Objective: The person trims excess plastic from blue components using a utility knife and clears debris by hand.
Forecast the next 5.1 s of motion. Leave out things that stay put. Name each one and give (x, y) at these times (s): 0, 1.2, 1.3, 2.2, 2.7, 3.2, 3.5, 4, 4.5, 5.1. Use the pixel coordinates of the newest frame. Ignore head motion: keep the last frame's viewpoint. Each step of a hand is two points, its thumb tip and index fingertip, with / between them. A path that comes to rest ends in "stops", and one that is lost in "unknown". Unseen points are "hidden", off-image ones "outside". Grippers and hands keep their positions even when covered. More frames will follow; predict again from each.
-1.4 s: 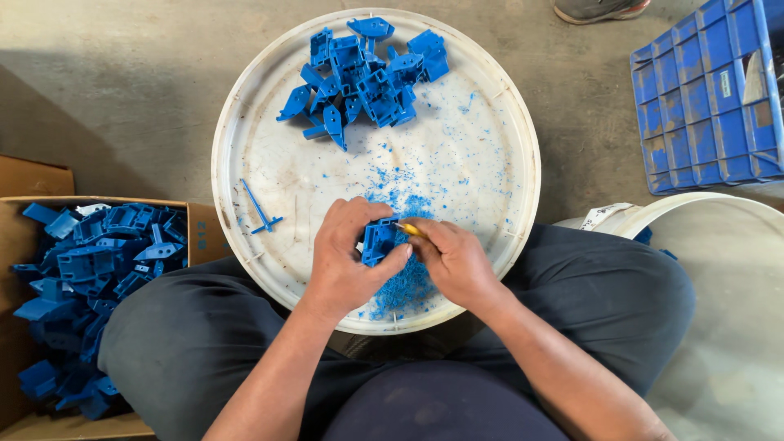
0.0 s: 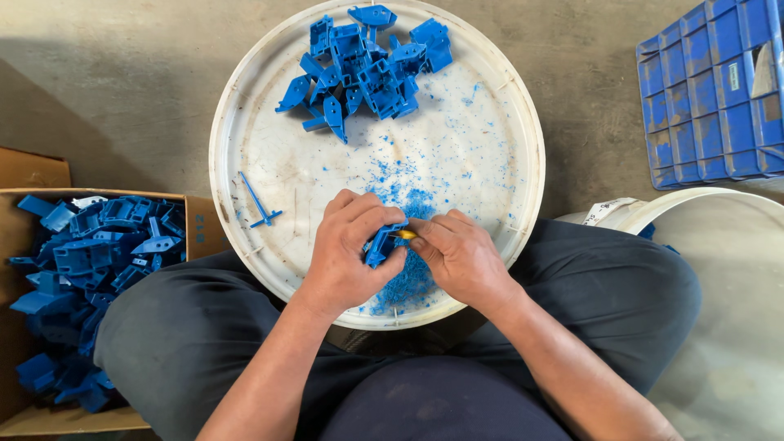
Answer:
left hand: (401, 249)/(400, 220) (423, 255)/(392, 210) (425, 256)/(393, 210) (421, 258)/(396, 213) (421, 257)/(395, 214) (414, 258)/(395, 217) (401, 265)/(397, 229) (401, 265)/(399, 222) (406, 270)/(401, 223) (412, 262)/(399, 217)
right hand: (410, 244)/(408, 224) (430, 245)/(413, 222) (432, 248)/(415, 222) (429, 249)/(416, 227) (430, 250)/(414, 226) (418, 249)/(413, 242) (412, 253)/(419, 262) (414, 255)/(415, 236) (411, 253)/(412, 238) (414, 246)/(414, 234)

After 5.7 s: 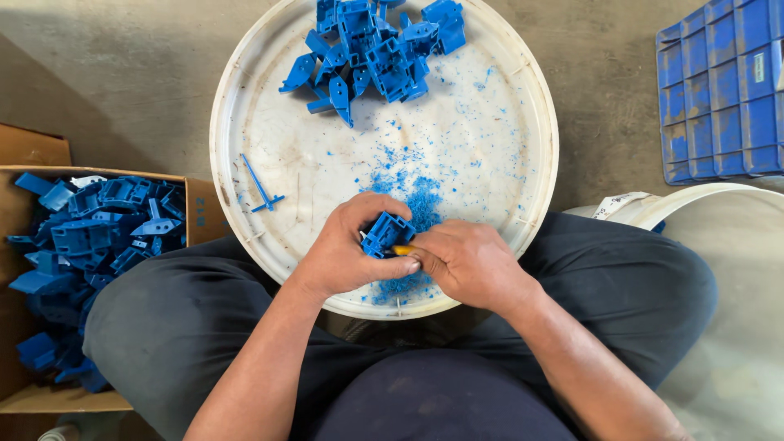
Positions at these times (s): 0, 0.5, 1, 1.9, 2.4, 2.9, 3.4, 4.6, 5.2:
yellow utility knife: (403, 250) (411, 243) (412, 241) (413, 240) (422, 235) (416, 237) (427, 234) (449, 289) (441, 290)
blue plastic housing with stem: (386, 235) (385, 232) (384, 231) (387, 232) (383, 232) (386, 232) (403, 238) (402, 285) (406, 286)
left hand: (413, 266)/(405, 220) (410, 265)/(403, 218) (412, 266)/(405, 217) (420, 264)/(405, 216) (418, 273)/(401, 215) (416, 279)/(403, 216) (400, 263)/(403, 215) (404, 256)/(409, 250) (414, 261)/(414, 260)
right hand: (417, 256)/(415, 248) (416, 251)/(420, 237) (418, 253)/(420, 234) (416, 250)/(419, 234) (429, 242)/(428, 234) (423, 241)/(426, 238) (401, 249)/(409, 205) (416, 310)/(434, 277) (400, 298)/(445, 294)

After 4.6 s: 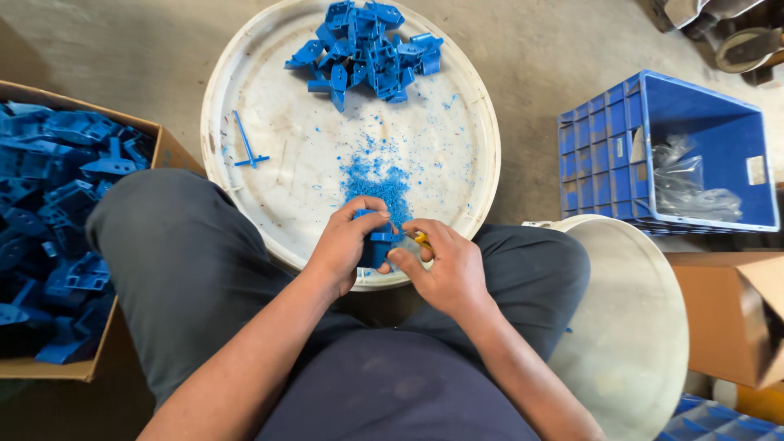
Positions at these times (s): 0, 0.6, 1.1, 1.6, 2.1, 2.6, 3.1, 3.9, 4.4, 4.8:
yellow utility knife: (420, 239) (411, 243) (407, 249) (406, 241) (398, 258) (416, 224) (407, 233) (416, 228) (428, 224) (430, 223)
blue plastic housing with stem: (376, 240) (377, 244) (371, 232) (367, 224) (360, 219) (369, 227) (367, 232) (360, 229) (286, 194) outside
left hand: (384, 213)/(386, 212) (389, 221)/(387, 222) (379, 209)/(379, 209) (367, 207)/(368, 195) (376, 212)/(367, 192) (352, 193)/(373, 197) (361, 193)/(370, 213) (350, 192)/(369, 218) (248, 151)/(284, 168) outside
right hand: (393, 254)/(407, 232) (378, 246)/(411, 251) (377, 246)/(402, 256) (369, 255)/(406, 253) (375, 255)/(396, 263) (380, 232)/(401, 215) (375, 239)/(412, 240) (389, 234)/(399, 218) (404, 229)/(403, 221) (412, 226)/(408, 217)

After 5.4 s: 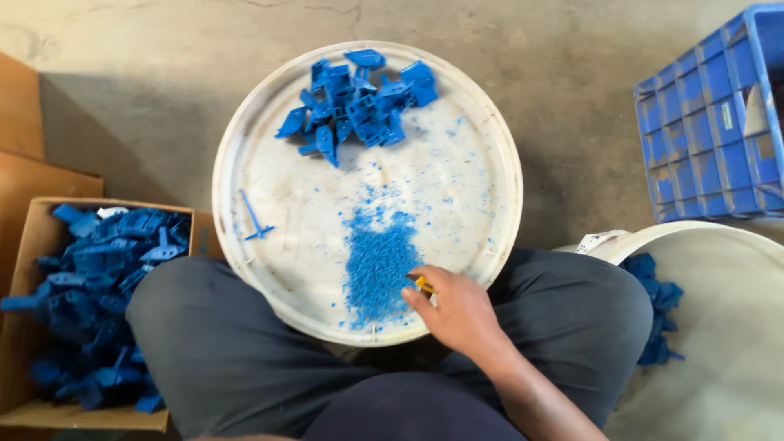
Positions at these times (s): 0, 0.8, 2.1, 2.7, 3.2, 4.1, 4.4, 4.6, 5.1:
yellow utility knife: (424, 285) hidden (416, 260) (410, 250) (391, 240) (389, 242) (375, 261) (365, 274) (368, 279)
blue plastic housing: (419, 82) (442, 70) (369, 236) (355, 249) (362, 259) (330, 255) (337, 273) (344, 281) (348, 284)
left hand: (398, 279)/(399, 283) (442, 83)/(431, 56) (372, 258)/(372, 230) (351, 239)/(363, 227) (370, 256)/(372, 240) (324, 233)/(331, 228) (335, 227)/(345, 236) (345, 232)/(354, 238) (354, 238)/(360, 243)
right hand: (404, 292)/(412, 274) (415, 292)/(416, 281) (391, 241)/(397, 231) (387, 254)/(390, 230) (379, 247)/(382, 238) (390, 247)/(381, 231) (352, 276)/(346, 265) (337, 322)/(359, 272) (339, 322)/(370, 282)

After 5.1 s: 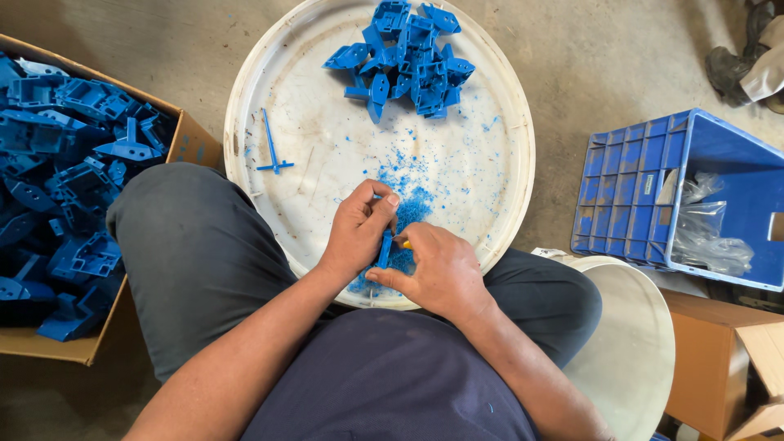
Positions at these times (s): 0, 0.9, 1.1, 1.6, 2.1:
yellow utility knife: (405, 244) (403, 245) (403, 249) (402, 248) (400, 262)
right hand: (369, 280)/(403, 246) (367, 276)/(402, 246) (366, 274)/(401, 247) (366, 274)/(401, 248) (367, 272)/(408, 267)

